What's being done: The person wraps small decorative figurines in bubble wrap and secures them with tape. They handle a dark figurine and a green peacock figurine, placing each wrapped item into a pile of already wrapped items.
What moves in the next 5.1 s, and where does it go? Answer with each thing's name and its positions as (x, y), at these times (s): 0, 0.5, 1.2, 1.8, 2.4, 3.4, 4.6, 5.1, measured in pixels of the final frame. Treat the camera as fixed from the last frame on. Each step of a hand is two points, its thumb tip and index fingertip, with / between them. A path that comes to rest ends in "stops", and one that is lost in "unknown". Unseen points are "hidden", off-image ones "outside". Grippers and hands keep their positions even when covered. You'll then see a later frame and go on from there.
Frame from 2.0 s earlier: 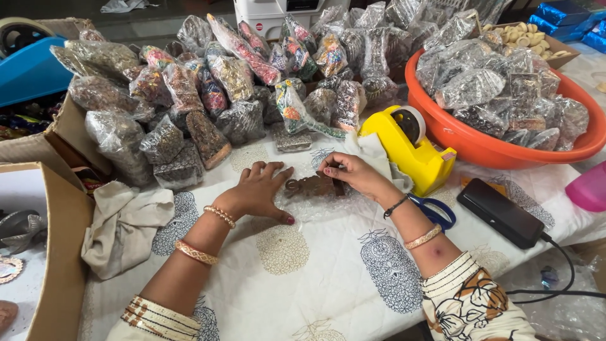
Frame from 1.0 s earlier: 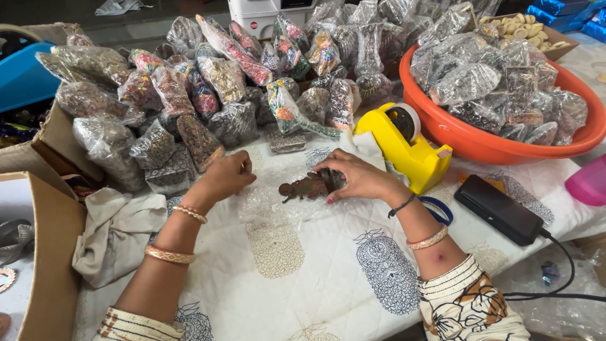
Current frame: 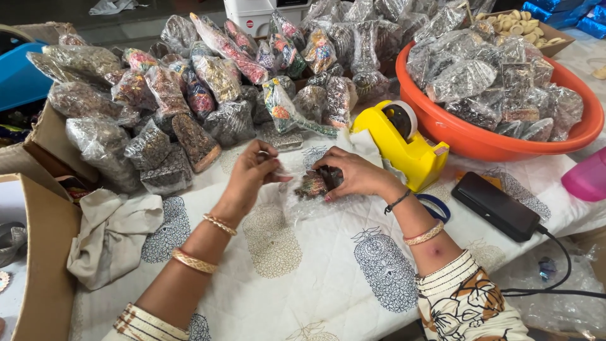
small dark brown figurine: (317, 183) (317, 186) (318, 189) (319, 186) (321, 185) (317, 189) (308, 192) (302, 191)
clear bubble wrap sheet: (305, 194) (317, 199) (319, 196) (321, 192) (323, 192) (318, 197) (307, 199) (302, 192)
left hand: (275, 159)/(275, 155) (298, 179)/(301, 167) (318, 202)/(317, 171) (318, 199)/(318, 172) (319, 200)/(313, 180) (298, 187)/(299, 183) (302, 201)/(313, 189) (293, 192)/(301, 183)
right hand: (328, 204)/(312, 169) (315, 181)/(321, 169) (322, 177)/(327, 164) (336, 150)/(333, 145) (319, 166)/(317, 162) (326, 188)/(324, 174) (321, 227)/(324, 205) (309, 188)/(313, 181)

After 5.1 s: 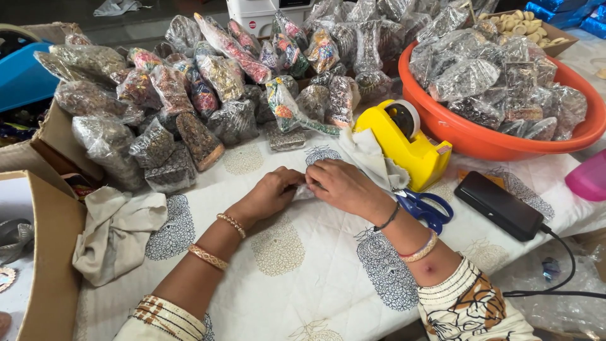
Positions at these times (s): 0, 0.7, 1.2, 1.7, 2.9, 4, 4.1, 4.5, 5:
small dark brown figurine: (305, 190) (312, 182) (313, 183) (311, 186) (312, 187) (314, 190) (314, 189) (313, 192) (318, 190)
left hand: (295, 192)/(303, 183) (305, 188)/(301, 166) (301, 189)/(299, 177) (305, 185)/(293, 175) (299, 183)/(299, 177) (304, 190)/(302, 179) (302, 190)/(302, 173) (306, 188)/(304, 182) (306, 187)/(306, 177)
right hand: (312, 187)/(315, 181) (310, 190)/(311, 167) (310, 188)/(309, 171) (309, 185)/(311, 176) (309, 180)/(311, 174) (309, 191)/(313, 179) (310, 188)/(316, 176) (307, 184)/(314, 175) (313, 177)/(317, 167)

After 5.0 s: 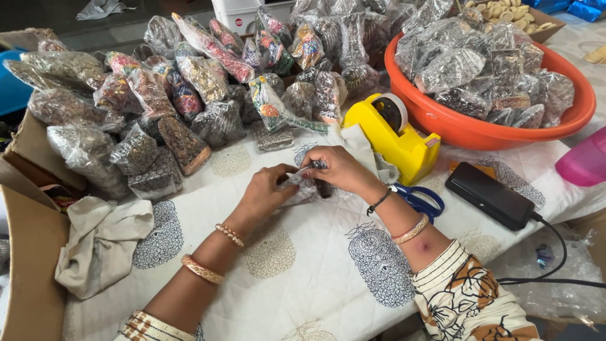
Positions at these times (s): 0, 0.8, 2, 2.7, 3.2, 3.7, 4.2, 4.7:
left hand: (296, 186)/(295, 177) (297, 186)/(302, 164) (289, 188)/(296, 164) (292, 187)/(297, 165) (292, 187)/(296, 164) (292, 186)/(296, 165) (292, 185)/(294, 166) (294, 188)/(293, 170)
right hand: (301, 176)/(304, 166) (313, 164)/(310, 162) (314, 187)/(308, 176) (326, 171)/(315, 156) (312, 182)/(309, 173) (310, 179)/(309, 169) (310, 199)/(305, 169) (314, 194)/(305, 178)

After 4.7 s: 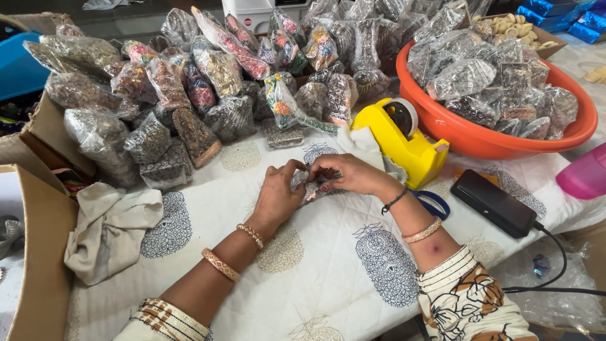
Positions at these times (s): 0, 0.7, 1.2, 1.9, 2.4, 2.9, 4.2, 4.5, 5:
small dark brown figurine: (307, 186) (308, 199) stops
clear bubble wrap sheet: (307, 188) (305, 203) stops
left hand: (302, 186)/(302, 168) (309, 194)/(303, 180) (310, 198)/(314, 163) (311, 197)/(308, 177) (311, 197)/(313, 171) (312, 198)/(314, 180) (310, 197)/(310, 176) stops
right hand: (322, 193)/(313, 177) (318, 187)/(310, 179) (317, 183)/(313, 167) (327, 193)/(322, 178) (325, 182)/(317, 167) (326, 176)/(326, 166) (321, 182)/(323, 175) (321, 182)/(321, 174) (318, 188)/(321, 175)

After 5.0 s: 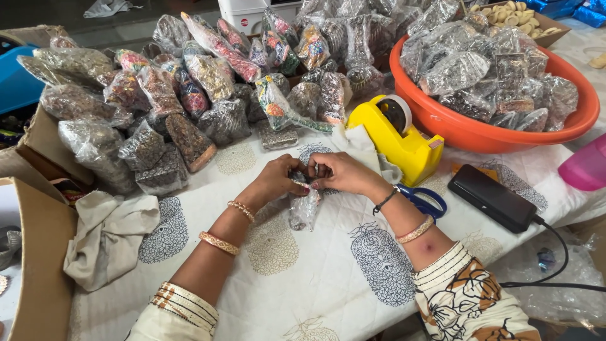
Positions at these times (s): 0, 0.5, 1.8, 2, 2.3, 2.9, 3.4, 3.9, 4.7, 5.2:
strip of clear tape: hidden hidden hidden hidden hidden (419, 133) (423, 135) (442, 156) (429, 171) (312, 186)
right hand: (313, 188)/(316, 175) (310, 188)/(316, 175) (317, 175)/(320, 167) (326, 160)/(327, 153) (400, 133)/(400, 132) (428, 136)/(434, 133) (433, 136)/(437, 133) (444, 157)/(450, 152) (426, 172)/(429, 173) (311, 186)/(318, 180)

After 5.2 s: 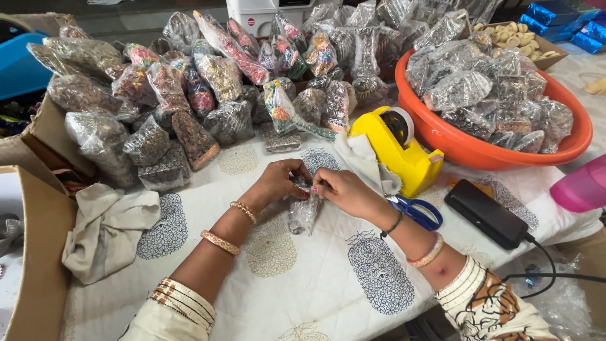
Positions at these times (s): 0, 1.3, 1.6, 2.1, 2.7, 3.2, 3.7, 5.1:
small dark brown figurine: (303, 207) (304, 207) (303, 206) (304, 206) (305, 206) (302, 205) (315, 155) (315, 147)
clear bubble wrap sheet: (303, 211) (304, 211) (303, 210) (304, 210) (305, 210) (302, 209) (315, 153) (315, 145)
left hand: (307, 199)/(307, 181) (305, 195)/(306, 181) (303, 194)/(305, 181) (299, 192)/(307, 179) (298, 190)/(302, 176) (297, 185)/(301, 175) (300, 159)/(305, 152) (306, 162)/(306, 165)
right hand: (313, 191)/(320, 185) (312, 195)/(317, 186) (311, 192)/(315, 188) (306, 198)/(305, 186) (307, 191)/(311, 176) (317, 217)/(300, 200) (330, 157)/(325, 165) (328, 163)/(324, 148)

